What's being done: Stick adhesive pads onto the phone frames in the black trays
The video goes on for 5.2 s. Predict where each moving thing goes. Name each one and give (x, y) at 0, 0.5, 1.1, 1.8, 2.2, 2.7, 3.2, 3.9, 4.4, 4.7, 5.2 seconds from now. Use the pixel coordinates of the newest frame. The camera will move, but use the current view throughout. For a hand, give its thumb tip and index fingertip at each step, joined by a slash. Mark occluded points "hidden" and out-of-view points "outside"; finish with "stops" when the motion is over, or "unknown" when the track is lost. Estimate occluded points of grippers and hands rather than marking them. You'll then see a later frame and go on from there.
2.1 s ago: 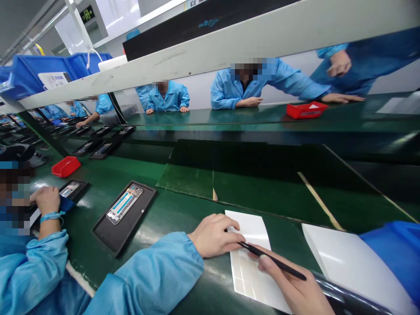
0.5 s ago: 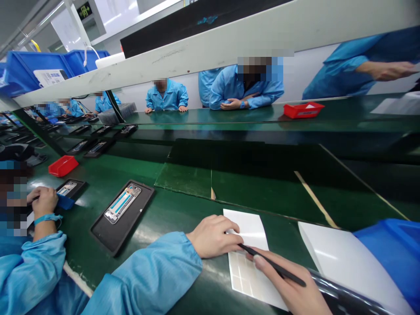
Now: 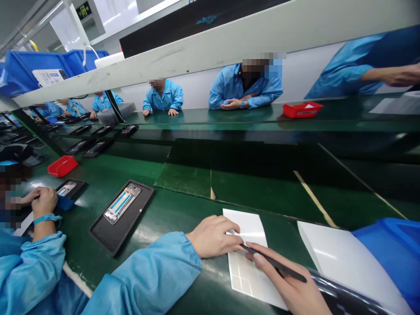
left hand: (245, 250)/(240, 241) (242, 247)/(242, 241) (244, 250)/(241, 243) (244, 251)/(241, 244) (247, 258)/(240, 245) (246, 259)/(238, 246) (247, 258)/(238, 246) (243, 250)/(240, 245) (243, 251)/(241, 246) (248, 259)/(238, 248) (246, 256)/(238, 247)
right hand: (253, 255)/(246, 245) (254, 257)/(246, 248) (253, 257)/(246, 245) (253, 258)/(246, 247) (253, 257)/(246, 250) (253, 257)/(246, 250) (253, 258)/(246, 250) (253, 256)/(246, 246) (254, 255)/(247, 251) stops

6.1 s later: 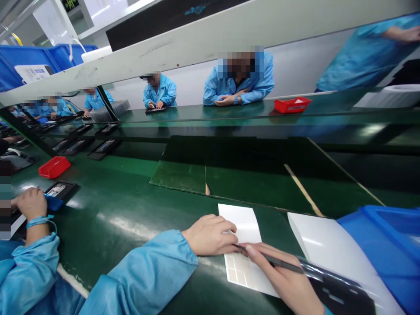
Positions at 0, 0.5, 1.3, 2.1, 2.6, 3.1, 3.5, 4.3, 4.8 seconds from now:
right hand: (247, 249)/(241, 249) (246, 248)/(241, 241) (247, 247)/(243, 250) (248, 246)/(243, 250) (248, 248)/(244, 250) (248, 247)/(244, 250) (251, 243)/(248, 258) (253, 244)/(246, 254) (251, 248)/(248, 257)

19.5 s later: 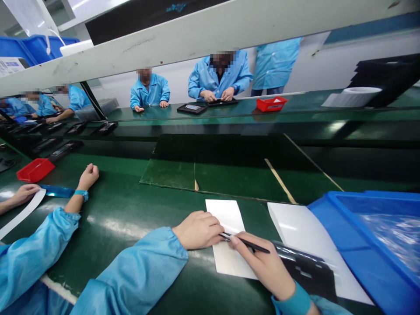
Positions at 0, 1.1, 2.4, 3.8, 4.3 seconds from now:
black tray with phone frame: (221, 101) (221, 101) hidden (176, 265) (176, 265)
right hand: (231, 237)/(233, 250) (231, 238)/(233, 249) (236, 238)/(234, 244) (227, 234)/(227, 231) (223, 236)/(228, 232)

